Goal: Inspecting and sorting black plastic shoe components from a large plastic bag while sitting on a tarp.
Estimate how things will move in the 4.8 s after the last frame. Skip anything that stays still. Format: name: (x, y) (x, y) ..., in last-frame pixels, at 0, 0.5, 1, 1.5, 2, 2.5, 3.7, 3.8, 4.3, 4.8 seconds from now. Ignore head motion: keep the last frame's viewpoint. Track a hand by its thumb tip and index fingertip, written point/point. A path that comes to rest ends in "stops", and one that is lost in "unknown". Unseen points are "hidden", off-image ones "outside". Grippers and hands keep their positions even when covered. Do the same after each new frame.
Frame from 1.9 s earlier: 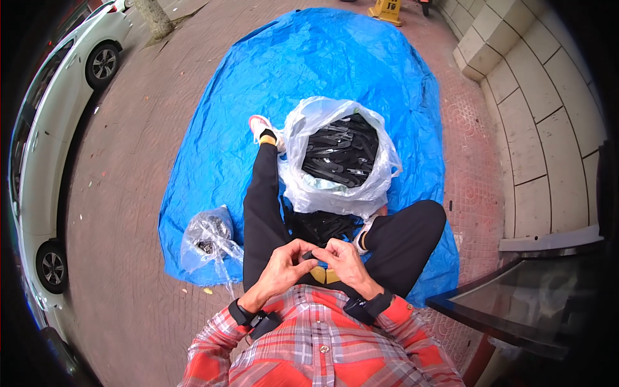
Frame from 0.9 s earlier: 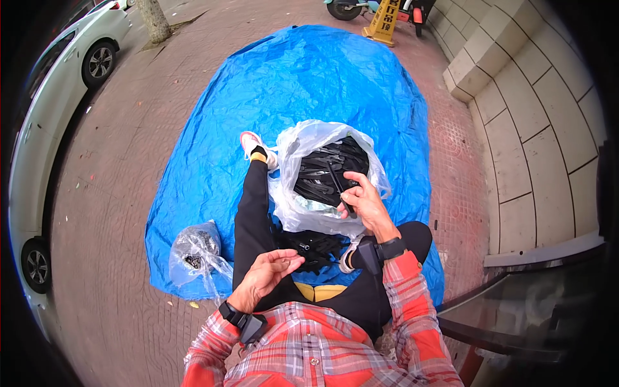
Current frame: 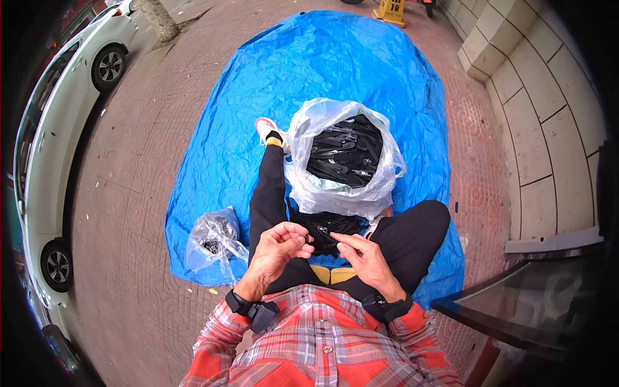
black plastic strap: (329, 239) (322, 247) (320, 261) (310, 256) (315, 250) (322, 241) (318, 236) stops
small metal buckle: (309, 239) (310, 243) (315, 254) (321, 258) hidden hidden (314, 237) stops
left hand: (302, 238)/(307, 232) (305, 239)/(309, 233) (311, 256)/(315, 246) (315, 263)/(317, 251) (320, 252)/(312, 244) (321, 248)/(318, 237) (314, 237)/(317, 233) (314, 237)/(318, 233) (313, 240)/(316, 234) (308, 239)/(315, 228)
right hand: (339, 250)/(335, 234) (328, 259)/(327, 252) (329, 263)/(324, 264) (326, 262)/(325, 264) (309, 256)/(322, 246) (322, 230)/(323, 238) (324, 231)/(321, 237) (324, 231)/(320, 237) (315, 244)/(319, 244) (314, 255)/(314, 236)

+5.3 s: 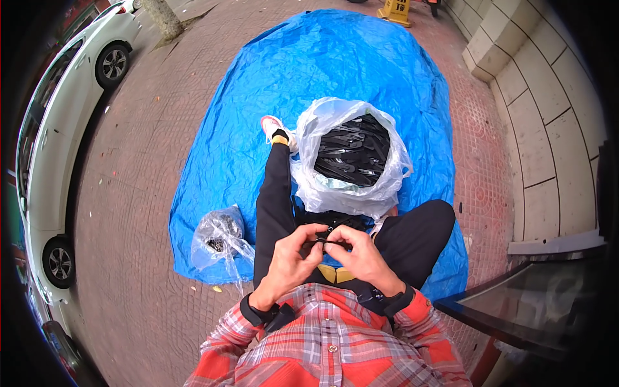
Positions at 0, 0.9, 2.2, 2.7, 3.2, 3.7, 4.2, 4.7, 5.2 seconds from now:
small metal buckle: (320, 240) (329, 250) hidden hidden hidden hidden hidden hidden hidden
handful of metal buckles: hidden hidden hidden hidden hidden (227, 248) (220, 256) (204, 258) (293, 228)
black plastic strap: hidden hidden hidden hidden hidden hidden (377, 161) (389, 163) (355, 224)
left hand: (325, 245)/(326, 234) (331, 258)/(329, 247) (290, 247)/(289, 240) (229, 249)/(217, 245) (225, 246)/(222, 239) (217, 257)/(214, 248) (212, 250)/(215, 248) (198, 246)/(203, 251) (290, 217)/(302, 209)
right hand: (327, 246)/(330, 245) (336, 244)/(340, 236) (335, 243)/(338, 244) (332, 218)/(329, 214) (344, 176)/(344, 170) (361, 165)/(363, 165) (380, 154)/(376, 155) (399, 150)/(397, 150) (359, 227)/(350, 221)

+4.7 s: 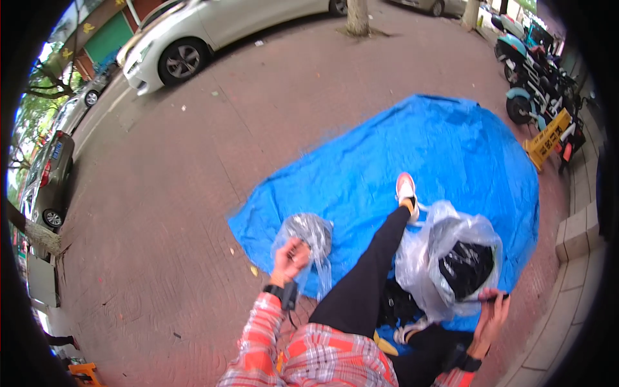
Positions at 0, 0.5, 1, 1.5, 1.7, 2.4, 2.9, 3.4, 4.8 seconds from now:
handful of metal buckles: (293, 253) (399, 296) (403, 331) (402, 324) (401, 322) (400, 311) (398, 317) (394, 319) (408, 324)
black plastic strap: (488, 298) (438, 323) (429, 321) (419, 319) (416, 326) (409, 329) (408, 333) (406, 327) (422, 324)
left hand: (297, 240)/(298, 248) (405, 287)/(416, 287) (418, 328)/(423, 332) (409, 313)/(414, 313) (411, 316)/(416, 314) (408, 314)/(413, 309) (407, 327)/(411, 323) (404, 333)/(409, 325) (421, 329)/(424, 321)
right hand: (500, 295)/(498, 293) (441, 328)/(436, 318) (436, 334)/(431, 326) (424, 327)/(423, 320) (418, 333)/(417, 325) (411, 337)/(405, 331) (411, 341)/(403, 337) (417, 337)/(412, 332) (431, 320)/(418, 325)

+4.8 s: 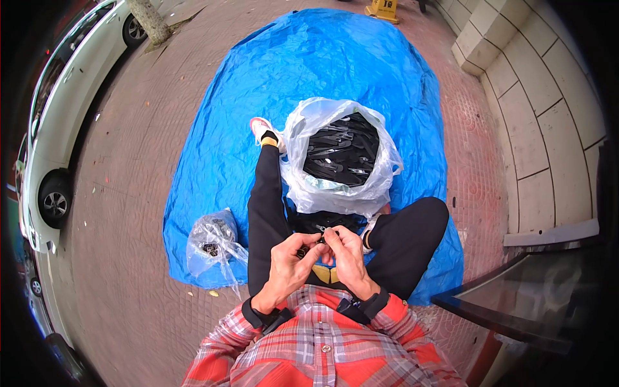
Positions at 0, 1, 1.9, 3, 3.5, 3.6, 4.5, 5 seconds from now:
handful of metal buckles: (303, 252) (295, 250) (299, 256) (299, 257) (291, 253) (293, 253) (294, 251) (286, 258)
black plastic strap: (322, 240) (319, 244) (314, 245) (319, 253) (309, 245) (312, 246) (312, 241) hidden
left hand: (323, 247)/(319, 236) (315, 245)/(316, 242) (314, 251)/(316, 239) (321, 257)/(318, 248) (308, 244)/(311, 253) (311, 245)/(312, 254) (314, 246)/(310, 254) (293, 245)/(300, 241)
right hand: (327, 230)/(322, 242) (323, 236)/(320, 244) (319, 249)/(322, 238) (326, 249)/(325, 243) (323, 248)/(322, 257) (321, 247)/(322, 255) (323, 250)/(323, 257) (338, 215)/(337, 208)

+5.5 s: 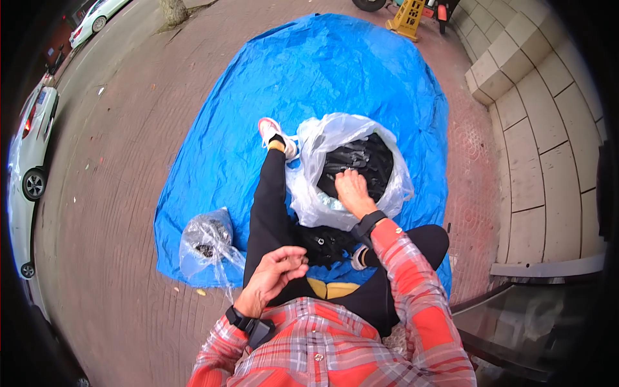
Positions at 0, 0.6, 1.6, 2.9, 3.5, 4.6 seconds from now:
handful of metal buckles: (293, 261) (302, 262) (304, 273) (315, 269) (306, 268) (305, 271)
black plastic strap: (346, 172) (372, 222) (328, 271) (328, 258) (329, 262) (327, 266)
left hand: (298, 260)/(303, 251) (310, 262)/(314, 254) (326, 275)/(331, 265) (326, 264)/(323, 255) (323, 261)/(328, 258) (327, 267)/(328, 262)
right hand: (343, 185)/(344, 179) (375, 226)/(370, 215) (331, 279)/(333, 266) (332, 254)/(329, 258) (338, 256)/(331, 261) (328, 270)/(331, 267)

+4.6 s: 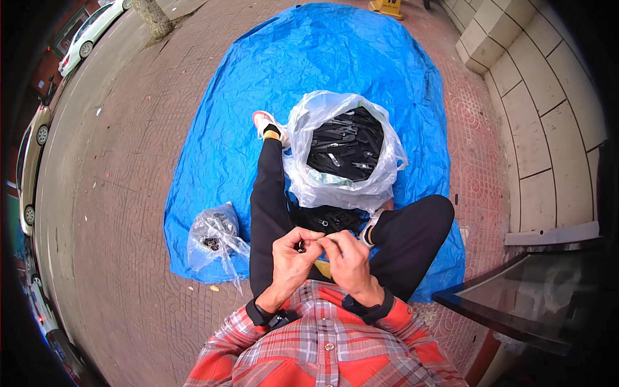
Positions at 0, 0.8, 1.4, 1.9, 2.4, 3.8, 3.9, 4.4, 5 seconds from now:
handful of metal buckles: (300, 247) (298, 247) (297, 245) (302, 253) (306, 258) (298, 238) (294, 246) (284, 251) (291, 257)
black plastic strap: (321, 239) (332, 248) (318, 241) (328, 249) (329, 255) (318, 228) hidden hidden hidden
left hand: (322, 241)/(322, 236) (313, 249)/(319, 239) (318, 249)/(319, 240) (326, 252)/(325, 245) (330, 261)/(329, 252) (315, 233)/(314, 236) (299, 228)/(305, 229) (289, 235)/(298, 231) (299, 240)/(309, 242)
right hand: (322, 243)/(325, 240) (325, 251)/(331, 243) (326, 243)/(313, 235) (335, 244)/(334, 239) (335, 255)/(332, 246) (329, 237)/(331, 240) (336, 222)/(335, 221) (356, 180)/(355, 175) (351, 168)/(352, 163)

